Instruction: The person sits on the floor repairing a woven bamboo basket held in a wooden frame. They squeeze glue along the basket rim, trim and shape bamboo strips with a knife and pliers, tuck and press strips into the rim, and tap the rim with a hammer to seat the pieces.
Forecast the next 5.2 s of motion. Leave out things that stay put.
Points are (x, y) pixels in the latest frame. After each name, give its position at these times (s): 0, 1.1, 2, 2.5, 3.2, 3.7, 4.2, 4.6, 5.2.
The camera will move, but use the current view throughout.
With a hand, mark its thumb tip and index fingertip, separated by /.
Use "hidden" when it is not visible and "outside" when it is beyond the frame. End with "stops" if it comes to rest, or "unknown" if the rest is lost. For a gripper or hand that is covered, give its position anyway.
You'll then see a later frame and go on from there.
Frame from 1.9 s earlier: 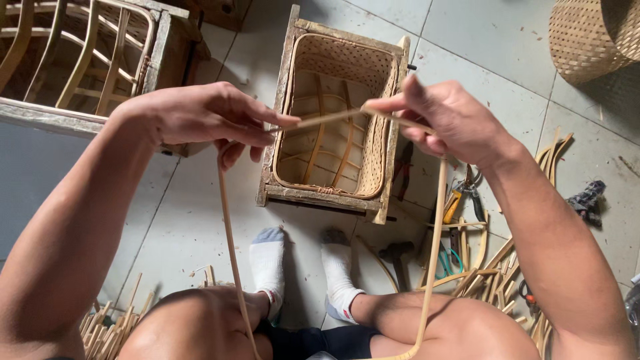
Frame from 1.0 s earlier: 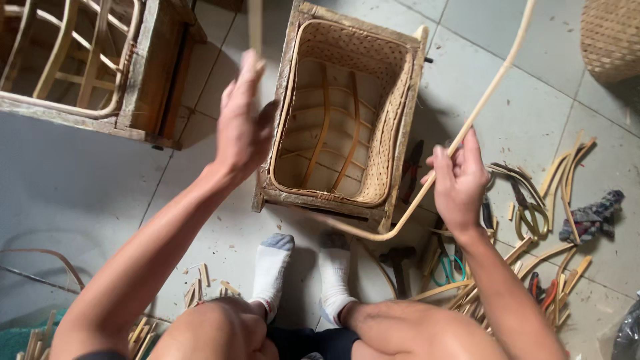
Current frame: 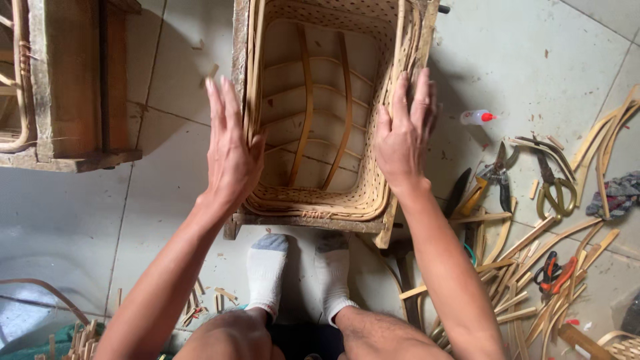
long bent bamboo rim strip: (315, 208) (317, 239) (293, 248) (308, 254) (307, 255) (307, 254) (306, 259) (308, 257) (310, 253)
left hand: (258, 133)/(226, 85) (303, 237)/(280, 237) (353, 263)/(353, 253) (347, 33)/outside (332, 62)/(322, 66) (325, 77)/(315, 65) (369, 74)/(352, 20) (374, 75)/(348, 32) (370, 73)/(350, 23)
right hand: (380, 108)/(404, 74) (370, 141)/(386, 112) (371, 156)/(386, 126) (374, 160)/(386, 131) (368, 163)/(399, 142) (378, 109)/(398, 98) (380, 82)/(416, 64) (383, 83)/(407, 67) (377, 80)/(410, 54)

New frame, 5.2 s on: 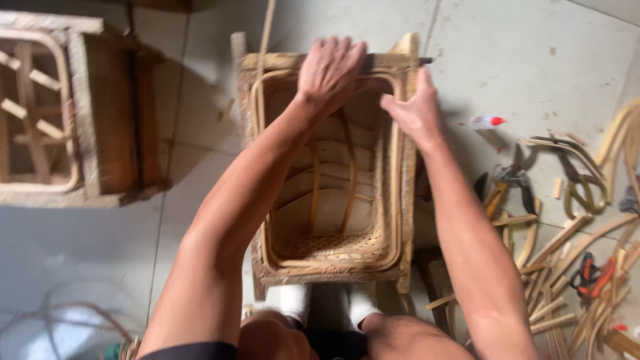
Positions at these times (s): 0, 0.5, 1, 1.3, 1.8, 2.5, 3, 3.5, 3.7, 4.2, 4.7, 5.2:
long bent bamboo rim strip: (332, 265) (340, 255) (342, 255) (331, 252) (346, 251) (345, 256) (346, 254) (337, 254) (321, 256) (340, 255) (332, 256) (330, 255)
left hand: (379, 86)/(356, 42) (260, 111)/(248, 61) (260, 118)/(251, 73) (271, 109)/(257, 74) (325, 247)/(305, 251) (326, 248)/(306, 253) (327, 244)/(308, 252) (314, 224)/(309, 220) (279, 118)/(234, 89) (260, 118)/(245, 70) (259, 124)/(242, 77) (260, 183)/(243, 141)
right hand: (386, 93)/(416, 65) (279, 263)/(285, 255) (283, 264)/(282, 259) (347, 248)/(347, 239) (385, 268)/(393, 259) (381, 271)/(392, 263) (377, 269)/(382, 261) (371, 283)/(359, 246) (338, 271)/(332, 238) (301, 273)/(287, 249) (300, 43)/(274, 12) (330, 79)/(342, 86)

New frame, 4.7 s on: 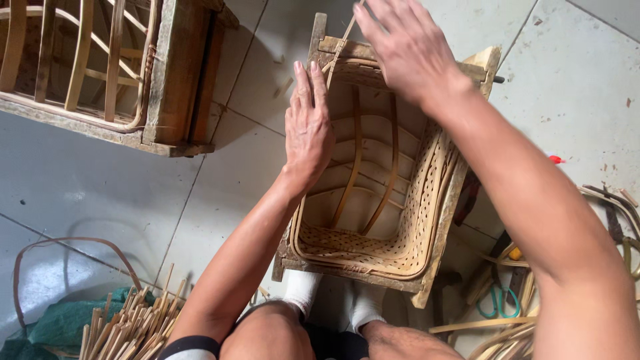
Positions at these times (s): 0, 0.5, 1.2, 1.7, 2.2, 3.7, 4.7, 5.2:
left hand: (312, 115)/(310, 66) (299, 173)/(297, 128) (331, 74)/(310, 59) (330, 78)/(314, 62) (333, 77)/(317, 64) (375, 75)/(387, 67) (388, 72)/(390, 68) (389, 74)/(390, 72)
right hand: (376, 44)/(360, 8) (394, 86)/(404, 95) (372, 71)/(379, 77) (376, 77)/(387, 79) (442, 84)/(441, 80) (460, 108)/(505, 63) (455, 101)/(488, 62) (407, 187)/(433, 152)

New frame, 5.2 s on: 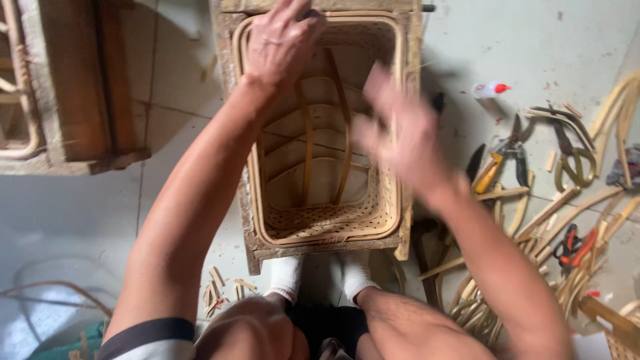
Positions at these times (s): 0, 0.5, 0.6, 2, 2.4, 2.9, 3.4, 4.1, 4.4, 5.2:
left hand: (314, 24)/(316, 22) (320, 22)/(318, 15) (322, 27)/(314, 23) (317, 38)/(318, 25) (318, 31)/(316, 16) (245, 53)/(219, 46) (250, 44)/(233, 9) (280, 38)/(298, 17) (290, 38)/(297, 19) (301, 32)/(296, 22)
right hand: (358, 141)/(376, 99) (373, 246)/(364, 221) (362, 253)/(355, 220) (388, 41)/(401, 18) (355, 32)/(366, 6) (353, 24)/(356, 18) (355, 27)/(358, 21) (385, 39)/(394, 7) stops

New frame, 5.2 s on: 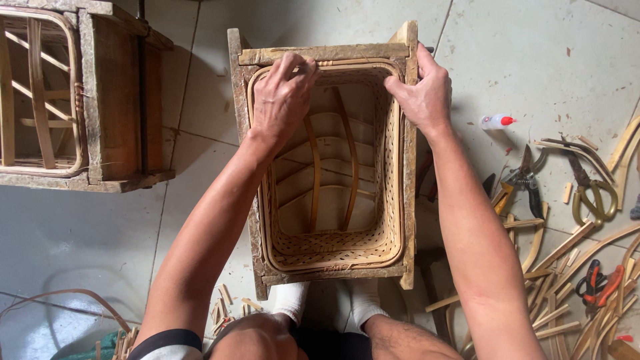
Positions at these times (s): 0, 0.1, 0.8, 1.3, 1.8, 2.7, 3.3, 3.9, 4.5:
long bent bamboo rim strip: (335, 264) (336, 264) (335, 263) (333, 267) (323, 274) (334, 259) (338, 261) (343, 260) (337, 264)
pruning shears with yellow and black handles: (519, 180) (519, 180) (519, 180) (519, 180) (519, 180) (519, 180) (537, 200) (518, 209) (520, 194)
left hand: (315, 71)/(311, 63) (315, 71)/(312, 60) (307, 75)/(316, 63) (299, 74)/(311, 69) (290, 80)/(286, 84) (304, 66)/(316, 59) (322, 67)/(322, 61) (323, 63)/(331, 55) (317, 75)/(323, 62)
right hand: (391, 76)/(400, 47) (392, 76)/(402, 46) (392, 76)/(405, 49) (379, 87)/(393, 82) (486, 219)/(502, 209) (497, 200)/(548, 190) (533, 209)/(543, 214) (518, 186)/(550, 176) (366, 66)/(371, 65)

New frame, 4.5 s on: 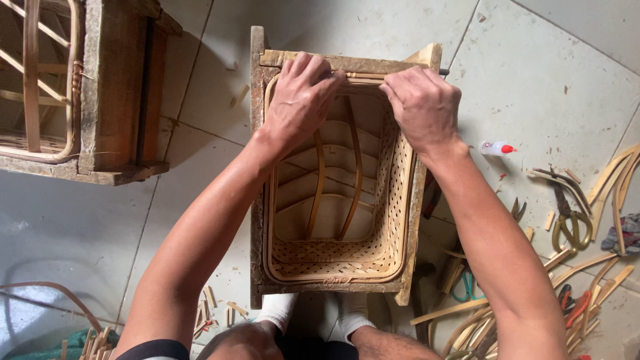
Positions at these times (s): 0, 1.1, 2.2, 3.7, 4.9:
left hand: (332, 85)/(340, 74) (334, 76)/(345, 60) (324, 78)/(341, 65) (326, 77)/(330, 76) (320, 69)/(327, 72)
right hand: (382, 83)/(387, 83) (382, 76)/(384, 77) (380, 76)/(386, 83) (396, 103)/(411, 100) (380, 266)/(395, 238)

